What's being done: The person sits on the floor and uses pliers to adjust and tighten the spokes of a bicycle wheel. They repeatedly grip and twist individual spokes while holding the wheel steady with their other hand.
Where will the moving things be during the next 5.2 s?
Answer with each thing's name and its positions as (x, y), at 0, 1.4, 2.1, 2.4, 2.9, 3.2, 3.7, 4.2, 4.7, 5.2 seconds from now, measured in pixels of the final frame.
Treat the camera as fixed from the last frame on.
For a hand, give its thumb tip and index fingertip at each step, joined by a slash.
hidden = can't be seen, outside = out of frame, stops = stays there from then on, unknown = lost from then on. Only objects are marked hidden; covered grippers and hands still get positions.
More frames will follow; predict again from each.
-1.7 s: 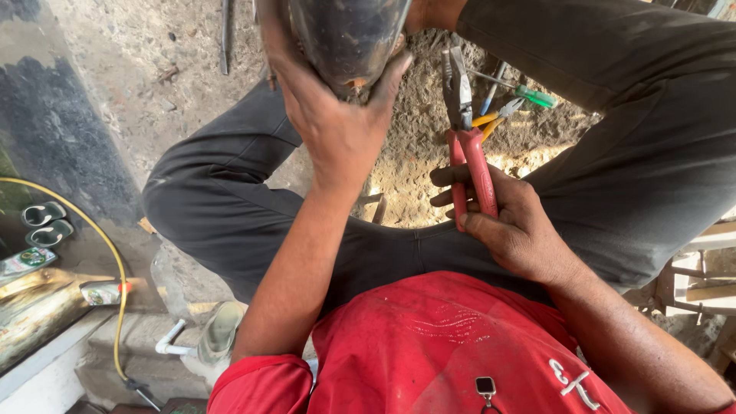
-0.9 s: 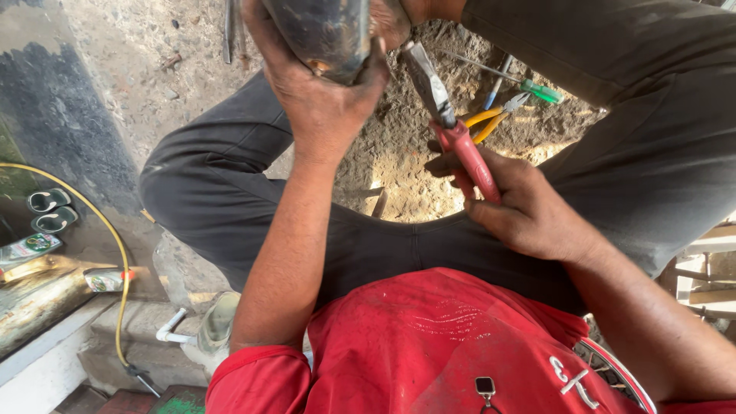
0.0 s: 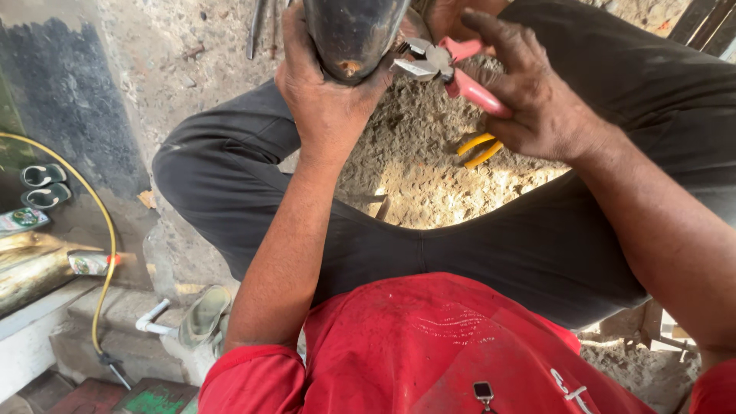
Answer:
red-handled pliers: (453, 67) (447, 78) (493, 70) (500, 45) (499, 43) (504, 37) (440, 73) (488, 48) (479, 61) (447, 73)
bicycle wheel with black mudguard: (353, 32) (357, 30) (370, 28) (367, 28) (370, 30) (373, 26) (361, 28) (365, 21) stops
left hand: (399, 59)/(319, 4) (403, 57)/(320, 13) (412, 47)/(326, 14) (409, 44)/(322, 14) (413, 45)/(327, 14) (415, 44)/(329, 12) (403, 49)/(318, 5) (409, 45)/(325, 14) (409, 48)/(324, 17) (403, 48)/(328, 8)
right hand: (484, 115)/(446, 79) (450, 112)/(447, 71) (542, 124)/(526, 108) (553, 95)/(521, 72) (541, 97)/(497, 66) (533, 89)/(503, 54) (423, 112)/(430, 103) (548, 95)/(535, 63) (517, 115)/(514, 97) (431, 120)/(428, 100)

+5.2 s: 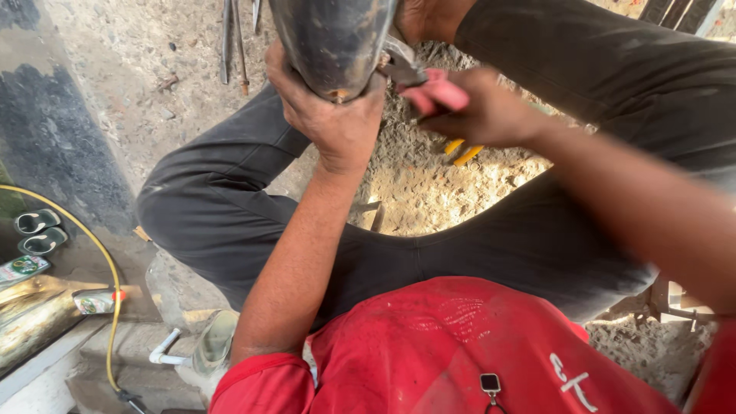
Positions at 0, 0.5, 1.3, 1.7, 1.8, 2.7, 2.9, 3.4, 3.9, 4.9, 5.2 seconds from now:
red-handled pliers: (423, 85) (488, 96) (433, 160) (439, 152) (438, 152) (461, 140) (434, 155) (439, 154) (432, 150) (406, 159) (401, 155)
bicycle wheel with black mudguard: (332, 41) (356, 40) (361, 42) (370, 41) (374, 41) (384, 32) (384, 28) (378, 32) (383, 28) (375, 41) (379, 43)
left hand: (375, 65)/(292, 39) (398, 55)/(302, 28) (386, 56)/(308, 35) (396, 52)/(314, 28) (399, 51)/(320, 25) (392, 49)/(315, 21) (393, 51)/(317, 25) (394, 59)/(314, 32) (402, 52)/(319, 26) (392, 58)/(310, 29) (389, 55)/(308, 26)
right hand: (413, 134)/(407, 113) (490, 142)/(511, 88) (456, 241)/(419, 197) (461, 232)/(431, 199) (463, 228)/(432, 199) (449, 226)/(454, 195) (442, 246)/(423, 196) (461, 247)/(425, 205) (445, 264)/(436, 247) (434, 267)/(397, 211) (430, 268)/(426, 242)

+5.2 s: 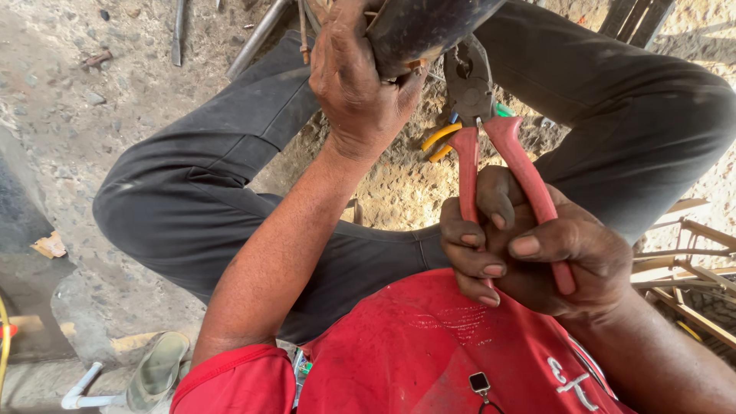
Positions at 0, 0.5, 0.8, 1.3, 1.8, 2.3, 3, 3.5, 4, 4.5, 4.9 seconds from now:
red-handled pliers: (485, 140) (486, 142) (494, 144) (495, 142) (501, 136) (493, 136) (487, 139) (485, 139) (478, 143) (490, 153) (494, 154)
bicycle wheel with black mudguard: (428, 29) (426, 26) (427, 27) (429, 24) (429, 22) (428, 24) (433, 17) (445, 6) outside outside (455, 3)
left hand: (423, 44)/(367, 1) (433, 37)/outside (431, 44)/(376, 3) (427, 47)/(371, 5) (434, 40)/(375, 2) (428, 45)/(371, 7) (432, 48)/(375, 4) (427, 44)/(373, 2) (432, 41)/outside (434, 51)/(376, 5) (432, 49)/(376, 12)
right hand: (528, 252)/(514, 228) (517, 255)/(475, 222) (519, 250)/(482, 216) (544, 249)/(482, 199) (513, 245)/(496, 229) (487, 233)/(485, 220) (478, 233)/(461, 194) (470, 230)/(472, 195) (465, 232)/(465, 199) (545, 252)/(462, 202) (567, 245)/(486, 205)

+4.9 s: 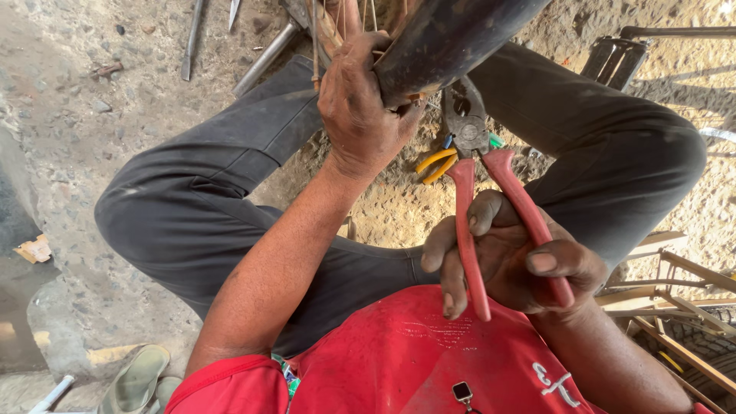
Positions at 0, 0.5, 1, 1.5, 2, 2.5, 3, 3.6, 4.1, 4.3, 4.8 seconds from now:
bicycle wheel with black mudguard: (451, 40) (439, 53) (435, 54) (439, 50) (439, 47) (445, 46) (444, 44) (457, 31) (463, 29) (460, 28) (457, 22)
left hand: (429, 78)/(381, 43) (428, 82)/(378, 41) (433, 79)/(382, 42) (428, 81)/(383, 40) (429, 77)/(383, 37) (434, 77)/(382, 35) (430, 75)/(382, 32) (436, 72)/(381, 32) (430, 75)/(383, 37) (429, 80)/(381, 41) (434, 73)/(376, 27)
right hand: (547, 260)/(474, 220) (539, 265)/(467, 225) (544, 258)/(471, 225) (535, 263)/(469, 226) (510, 271)/(450, 226) (551, 261)/(482, 224) (471, 264)/(446, 221) (455, 252)/(446, 223) (453, 256)/(434, 213) (531, 254)/(469, 242) (478, 256)/(439, 233)

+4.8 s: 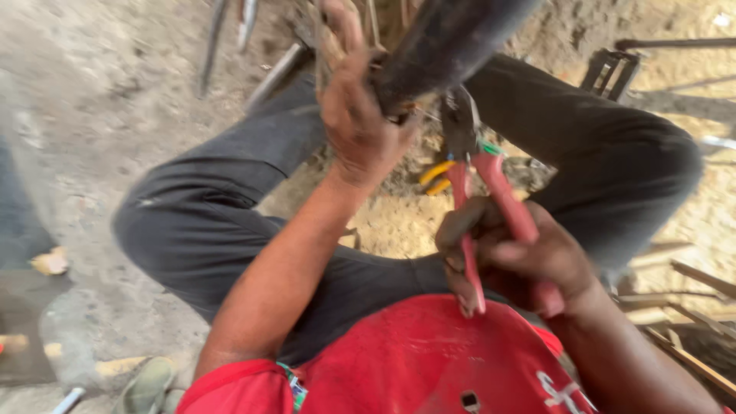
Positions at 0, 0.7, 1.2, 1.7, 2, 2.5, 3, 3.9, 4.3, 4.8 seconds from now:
red-handled pliers: (476, 175) (462, 180) (478, 178) (493, 175) (469, 180) (471, 170) (477, 181) (485, 179) stops
bicycle wheel with black mudguard: (451, 41) (456, 45) (454, 44) (451, 49) (444, 55) (446, 49) (453, 46) (469, 27) (469, 31) (474, 26)
right hand: (475, 259)/(438, 238) (455, 264)/(429, 236) (547, 252)/(465, 230) (562, 235)/(490, 232) (523, 254)/(463, 237) (456, 249)/(453, 218) (526, 259)/(452, 220) (544, 261)/(465, 218) (543, 259)/(467, 215) (475, 252)/(462, 209)

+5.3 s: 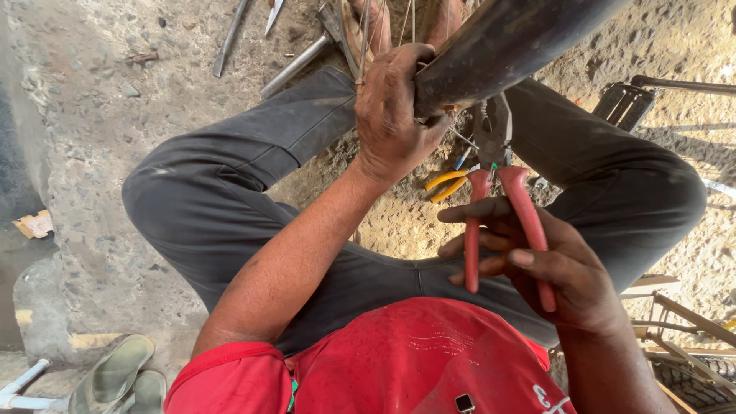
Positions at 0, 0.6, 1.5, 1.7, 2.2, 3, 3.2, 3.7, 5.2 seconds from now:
red-handled pliers: (498, 186) (497, 188) (492, 189) (483, 189) (499, 187) (506, 189) (516, 186) (505, 184) (487, 185)
bicycle wheel with black mudguard: (511, 44) (524, 40) (506, 48) (504, 51) (511, 45) (494, 58) (493, 60) (497, 55) (504, 46)
left hand: (450, 99)/(426, 50) (460, 105)/(422, 51) (457, 104)/(424, 53) (456, 102)/(420, 51) (458, 103)/(419, 55) (453, 100)/(418, 55) (452, 104)/(420, 56) (449, 104)/(420, 56) (451, 98)/(401, 72)
right hand: (521, 261)/(482, 200) (516, 267)/(469, 217) (534, 271)/(468, 213) (493, 277)/(450, 218) (511, 269)/(466, 214) (576, 264)/(492, 206) (581, 259)/(522, 227) (541, 266)/(483, 220) (467, 267)/(448, 221)

